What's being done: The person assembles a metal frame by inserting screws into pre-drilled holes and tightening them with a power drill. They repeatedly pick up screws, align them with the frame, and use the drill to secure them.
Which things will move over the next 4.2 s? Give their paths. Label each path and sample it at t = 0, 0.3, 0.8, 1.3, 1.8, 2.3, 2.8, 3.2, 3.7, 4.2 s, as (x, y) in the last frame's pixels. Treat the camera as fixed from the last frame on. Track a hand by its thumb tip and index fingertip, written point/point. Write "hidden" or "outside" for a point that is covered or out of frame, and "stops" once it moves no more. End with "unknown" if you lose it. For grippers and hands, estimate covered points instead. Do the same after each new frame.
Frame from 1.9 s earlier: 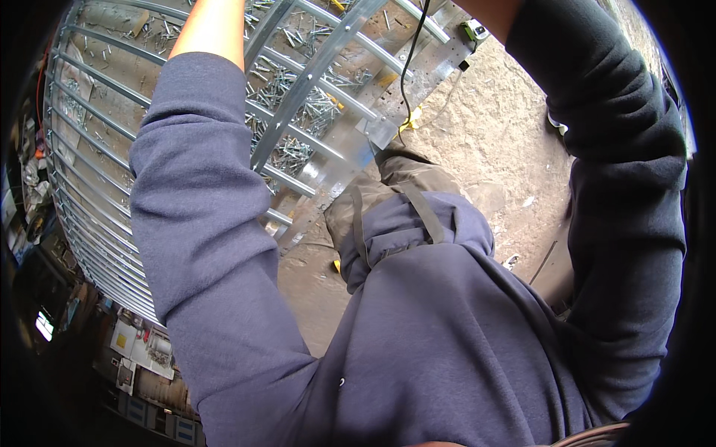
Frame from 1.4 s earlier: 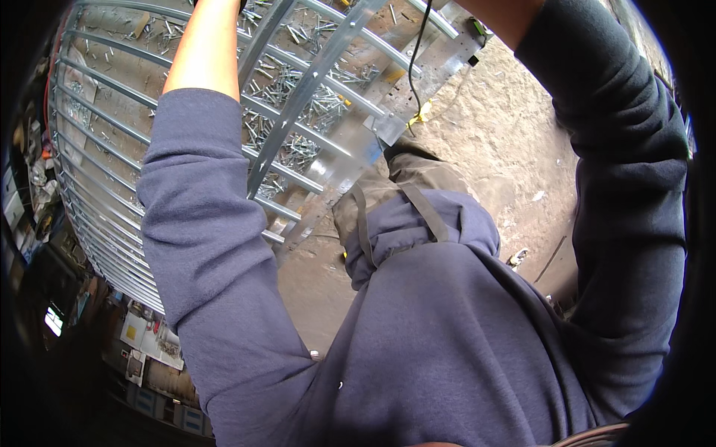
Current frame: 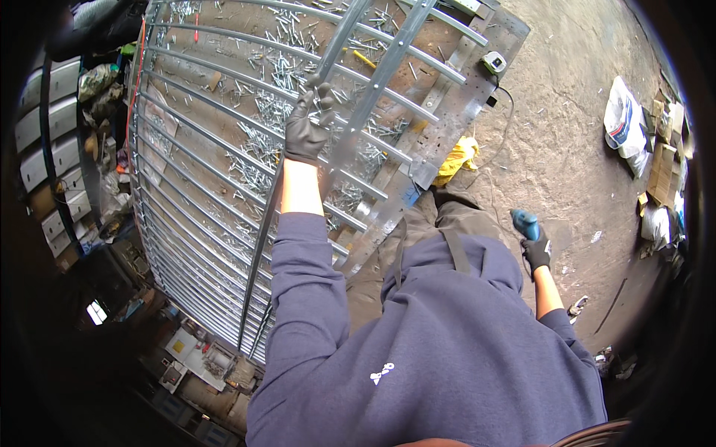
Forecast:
blue corded power drill: (525, 223) (518, 265) (514, 249) (514, 254) (513, 250) (514, 250) (514, 249) (510, 239) (490, 229) (355, 301)
handful of silver screws: (317, 114) (317, 100) (320, 70) hidden hidden hidden hidden hidden (320, 349) hidden
left hand: (309, 93)/(315, 78) (305, 79)/(312, 70) (316, 62)/(320, 60) (319, 59)/(317, 56) (305, 58)/(306, 58) (321, 56)/(316, 64) (302, 58)/(313, 55) (292, 129)/(298, 129) (308, 347)/(303, 345) (375, 352)/(383, 357)
right hand: (524, 241)/(532, 226) (508, 264)/(515, 254) (505, 260)/(514, 250) (506, 263)/(514, 251) (505, 261)/(513, 250) (509, 259)/(514, 251) (506, 257)/(514, 248) (509, 250)/(510, 241) (493, 241)/(493, 229) (369, 309)/(357, 295)

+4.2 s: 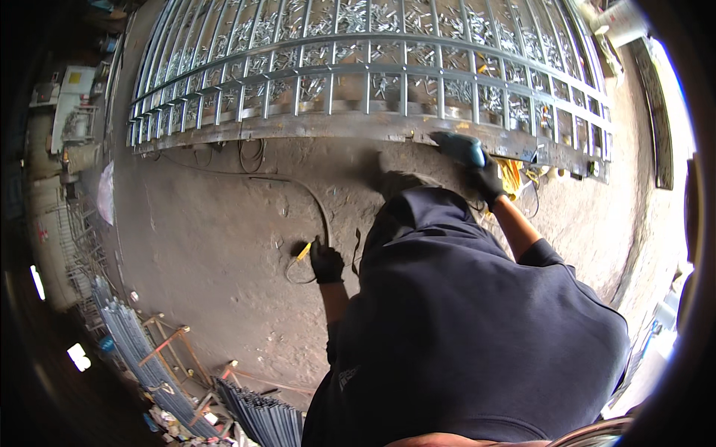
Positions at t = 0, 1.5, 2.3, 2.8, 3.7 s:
blue corded power drill: (461, 149) (329, 15) hidden hidden hidden
left hand: (314, 239)/(319, 252) (266, 44)/(274, 47) outside outside outside
right hand: (465, 166)/(468, 148) (325, 16)/(337, 24) (326, 28)/(347, 20) (329, 28)/(348, 23) (333, 28)/(351, 26)

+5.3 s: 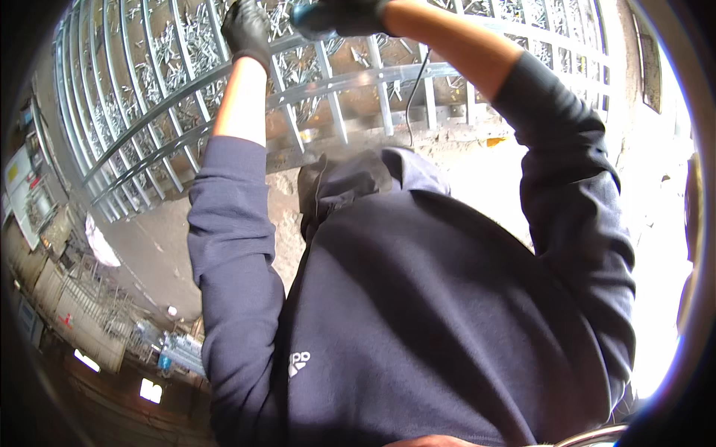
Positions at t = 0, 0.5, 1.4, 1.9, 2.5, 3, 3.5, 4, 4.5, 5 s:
blue corded power drill: (315, 19) (451, 132) (450, 135) (451, 139) (437, 145) (437, 147) (443, 139) (437, 138) (435, 138) (435, 144)
left hand: outside (284, 74)/(297, 60) (300, 51)/(295, 52) (306, 38)/(298, 34) (297, 41)/(289, 41) (296, 37)/(286, 32) (311, 37)/(300, 37) (315, 36)/(306, 33) (312, 41)/(305, 40) (307, 28)/(297, 30)
right hand: (317, 29)/(317, 16) (455, 154)/(462, 128) (455, 160)/(463, 131) (455, 163)/(463, 134) (444, 168)/(449, 137) (445, 168)/(450, 139) (449, 164)/(457, 134) (443, 162)/(450, 131) (442, 161)/(449, 131) (440, 168)/(447, 139)

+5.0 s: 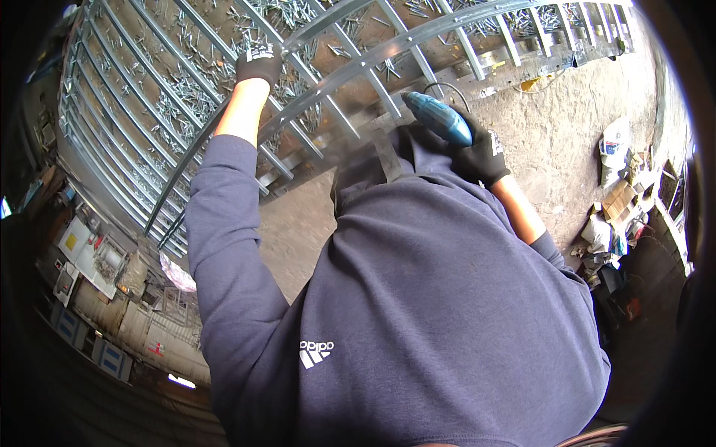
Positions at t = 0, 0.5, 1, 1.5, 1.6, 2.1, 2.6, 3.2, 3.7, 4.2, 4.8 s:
blue corded power drill: (439, 117) (443, 123) (404, 139) (313, 246) (302, 263) (237, 266) (204, 263) (197, 267) (144, 228) stops
handful of silver screws: hidden hidden (262, 213) (262, 259) (262, 265) (263, 286) (199, 246) hidden hidden hidden hidden
left hand: (273, 47)/(269, 51) (251, 58)/(258, 62) (243, 213)/(239, 201) (288, 261)/(296, 270) (288, 272)/(294, 279) (256, 286)/(260, 290) (189, 242)/(188, 241) (150, 196)/(154, 191) (169, 243)/(171, 236) (171, 248)/(171, 242) (167, 249)/(167, 243)
right hand: (451, 141)/(451, 108) (456, 145)/(454, 111) (429, 153)/(412, 124) (329, 253)/(309, 237) (316, 271)/(298, 255) (247, 270)/(232, 259) (212, 273)/(201, 254) (199, 276)/(199, 266) (148, 235)/(145, 225) (150, 234)/(144, 224) (152, 231)/(147, 221)

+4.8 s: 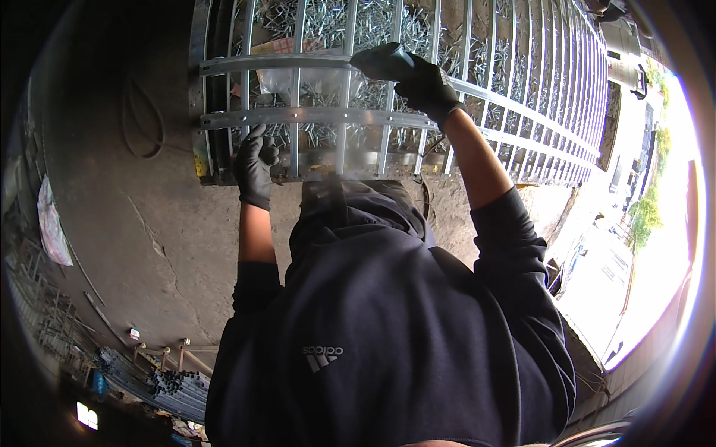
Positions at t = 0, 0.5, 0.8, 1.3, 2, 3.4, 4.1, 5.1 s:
blue corded power drill: (384, 61) (367, 53) (389, 53) (393, 49) (392, 47) (383, 53) (421, 87) (426, 223)
left hand: (256, 138)/(261, 127) (367, 12)/outside (372, 11)/outside (370, 16)/outside (368, 22)/(369, 7) (366, 38)/(363, 17) (284, 74)/(290, 66) (325, 59)/(326, 61)
right hand: (398, 85)/(398, 64) (368, 59)/(354, 50) (385, 63)/(380, 52) (390, 67)/(382, 55) (391, 69)/(383, 54) (392, 67)/(377, 48) (433, 107)/(434, 77) (422, 235)/(431, 224)

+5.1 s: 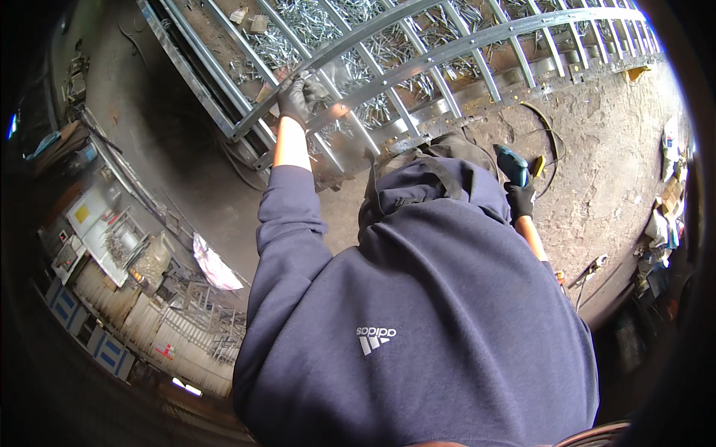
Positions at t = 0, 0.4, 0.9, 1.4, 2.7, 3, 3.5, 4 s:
blue corded power drill: (511, 165) (516, 180) (535, 169) (534, 169) (529, 330) (515, 294) (546, 286) (582, 304)
left hand: (302, 72)/(307, 71) (301, 70)/(302, 66) (303, 81)/(291, 74) (295, 75)/(290, 77) (555, 166)/(553, 158) (615, 212)/(609, 212) (594, 315)/(588, 312) (594, 342)/(589, 339)
right hand: (510, 182)/(518, 165) (516, 197)/(524, 189) (537, 184)/(540, 172) (528, 188)/(531, 183) (519, 346)/(529, 340) (518, 316)/(523, 313) (547, 296)/(547, 298) (581, 306)/(583, 303)

